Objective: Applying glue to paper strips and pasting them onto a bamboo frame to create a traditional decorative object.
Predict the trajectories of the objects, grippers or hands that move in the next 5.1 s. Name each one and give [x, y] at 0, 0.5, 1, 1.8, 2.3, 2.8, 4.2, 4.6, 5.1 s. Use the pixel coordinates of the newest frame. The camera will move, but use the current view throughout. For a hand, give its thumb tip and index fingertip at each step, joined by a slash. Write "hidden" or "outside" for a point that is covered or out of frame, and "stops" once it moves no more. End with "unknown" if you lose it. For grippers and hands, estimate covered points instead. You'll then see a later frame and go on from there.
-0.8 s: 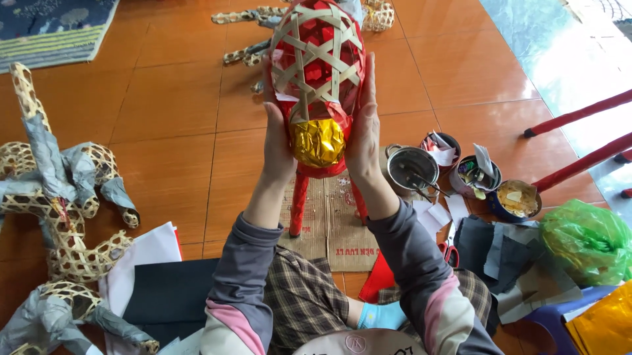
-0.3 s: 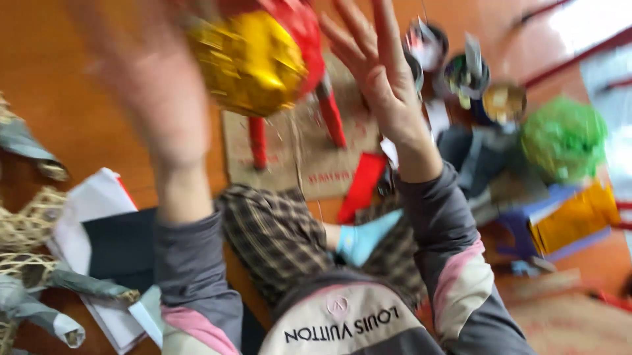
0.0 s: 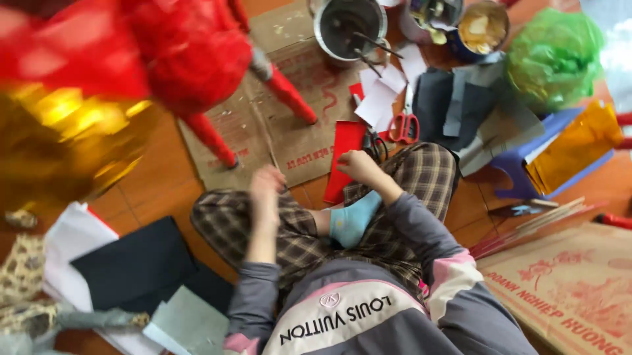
stack of red-and-white paper strips: [343, 161] [342, 170] [346, 131] [326, 151] [327, 144] stops
single red-and-white paper strip: hidden hidden hidden hidden [297, 150] [298, 153] [299, 156] [300, 165] [303, 164]
thin glue brush: [365, 60] [365, 60] [365, 60] [346, 40] [335, 43] [308, 147] [326, 172] [294, 150] [312, 143]
left hand: [269, 174]/[282, 175] [308, 178]/[313, 174] [312, 168]/[323, 174] [308, 173]/[305, 166] [292, 173]/[286, 170] [304, 175]/[298, 168] [305, 175]/[304, 175] [306, 184]/[310, 182] [307, 183]/[311, 182]
right hand: [338, 164]/[339, 160] [359, 138]/[358, 131] [348, 167]/[344, 157] [363, 66]/[365, 66] [348, 72]/[340, 68] [334, 167]/[321, 153] [354, 198]/[342, 182] [321, 173]/[308, 159] [337, 170]/[324, 152]

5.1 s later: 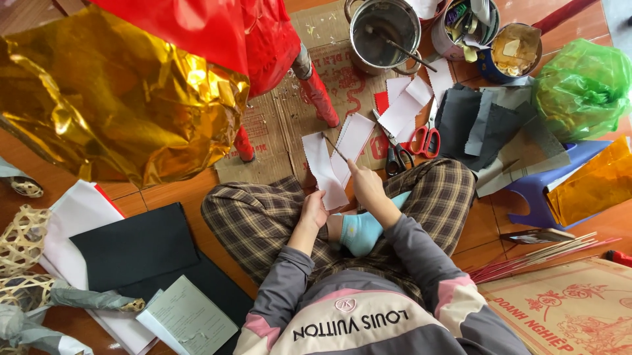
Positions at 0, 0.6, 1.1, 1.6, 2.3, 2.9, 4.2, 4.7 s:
single red-and-white paper strip: [323, 170] [326, 167] [297, 146] [313, 155] [293, 175] hidden hidden hidden
thin glue brush: [337, 150] [321, 141] [356, 183] [394, 57] [397, 89] [405, 161] [405, 161] hidden
left hand: [325, 190]/[329, 189] [324, 177]/[326, 174] [286, 150]/[288, 142] [298, 154]/[305, 148] [246, 193]/[238, 189] unknown
right hand: [359, 180]/[349, 161] [348, 169]/[342, 156] [369, 196]/[359, 185] [399, 100]/[394, 78] [407, 165]/[381, 159] unknown

